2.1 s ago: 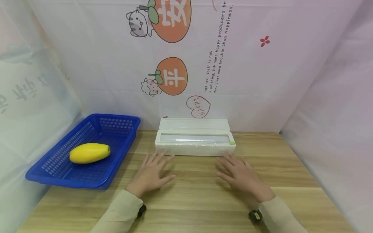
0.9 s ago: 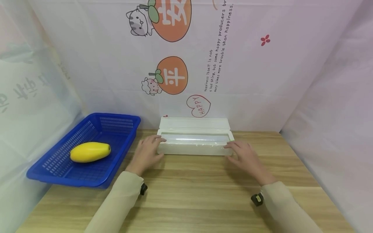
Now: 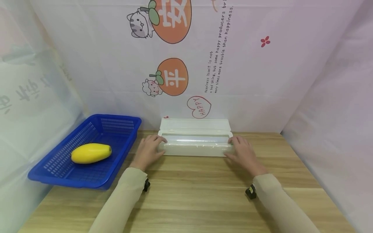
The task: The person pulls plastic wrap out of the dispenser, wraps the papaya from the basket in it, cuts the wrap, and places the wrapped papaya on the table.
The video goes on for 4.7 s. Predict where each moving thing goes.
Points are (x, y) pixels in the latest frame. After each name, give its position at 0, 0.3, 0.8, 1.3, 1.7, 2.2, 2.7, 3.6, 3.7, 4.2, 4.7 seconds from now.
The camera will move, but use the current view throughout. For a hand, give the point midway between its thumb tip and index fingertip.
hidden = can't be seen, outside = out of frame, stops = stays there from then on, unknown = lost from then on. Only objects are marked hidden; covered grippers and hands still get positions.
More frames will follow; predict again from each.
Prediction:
clear plastic wrap sheet: (196, 145) (196, 145) (196, 144) (196, 142) (196, 141) (196, 140) (196, 138) (196, 135) (197, 135) (197, 132) (197, 130)
left hand: (169, 147) (169, 146) (170, 144) (170, 140) (170, 138) (169, 137) (169, 134) (168, 127) (168, 127) (168, 123) (167, 120)
right hand: (231, 148) (230, 146) (228, 146) (229, 144) (230, 141) (230, 139) (231, 137) (234, 131) (235, 131) (236, 128) (238, 125)

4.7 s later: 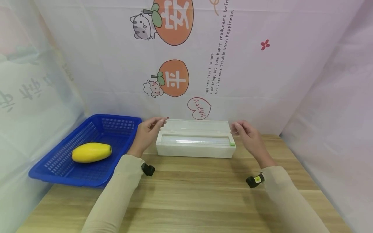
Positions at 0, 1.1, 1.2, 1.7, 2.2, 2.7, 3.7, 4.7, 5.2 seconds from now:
clear plastic wrap sheet: (198, 130) (199, 126) (199, 126) (200, 124) (200, 121) (201, 118) (201, 115) (202, 114) (202, 118)
left hand: (168, 121) (166, 112) (166, 111) (166, 108) (165, 105) (165, 99) (163, 91) (162, 91) (160, 100)
right hand: (238, 126) (243, 118) (243, 118) (246, 115) (248, 112) (251, 106) (255, 97) (258, 96) (261, 106)

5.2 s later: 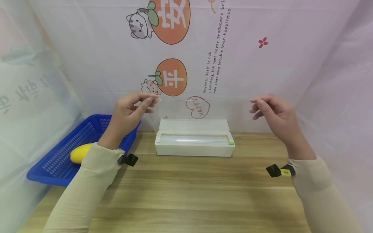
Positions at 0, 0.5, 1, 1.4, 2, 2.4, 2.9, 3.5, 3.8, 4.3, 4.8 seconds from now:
clear plastic wrap sheet: (200, 118) (199, 123) (200, 133) (199, 143) (199, 154) (198, 162) (196, 167) (195, 174) (195, 177) (194, 182) (194, 184)
left hand: (157, 100) (157, 109) (158, 122) (161, 135) (161, 158) (164, 171) (163, 180) (164, 199) (164, 207) (165, 208) (164, 202)
right hand: (259, 104) (259, 113) (260, 127) (254, 137) (248, 154) (245, 165) (245, 177) (241, 196) (239, 205) (236, 203) (232, 197)

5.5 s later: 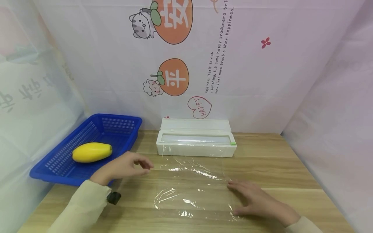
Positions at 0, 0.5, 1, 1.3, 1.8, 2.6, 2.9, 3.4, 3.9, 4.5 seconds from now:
yellow papaya: (93, 152) (93, 152) (93, 152) (93, 152) (93, 151) (92, 150) (93, 147) (97, 135) (109, 131) (130, 134)
left hand: (155, 171) (135, 141) (110, 134) (103, 137) (97, 146) (96, 146) (97, 142) (101, 131) (112, 128) (134, 132)

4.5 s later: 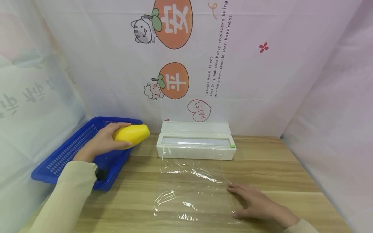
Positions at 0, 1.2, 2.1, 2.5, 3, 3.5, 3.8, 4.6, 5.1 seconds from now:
yellow papaya: (131, 135) (179, 166) (201, 189) (203, 191) (204, 192) (204, 193) (204, 193) (203, 191) (202, 191)
left hand: (135, 134) (182, 167) (205, 189) (206, 191) (207, 193) (207, 193) (207, 192) (202, 188) (183, 187)
right hand: (233, 201) (233, 201) (233, 201) (233, 201) (233, 201) (233, 201) (234, 200) (236, 201) (235, 212)

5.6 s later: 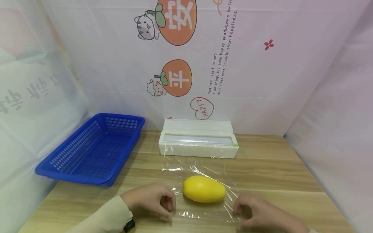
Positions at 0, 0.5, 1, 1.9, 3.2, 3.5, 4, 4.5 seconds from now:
left hand: (175, 215) (174, 217) (174, 213) (175, 198) (185, 182) (185, 179) (185, 179) (185, 176)
right hand: (240, 221) (241, 220) (241, 218) (242, 206) (231, 188) (231, 185) (228, 185) (227, 183)

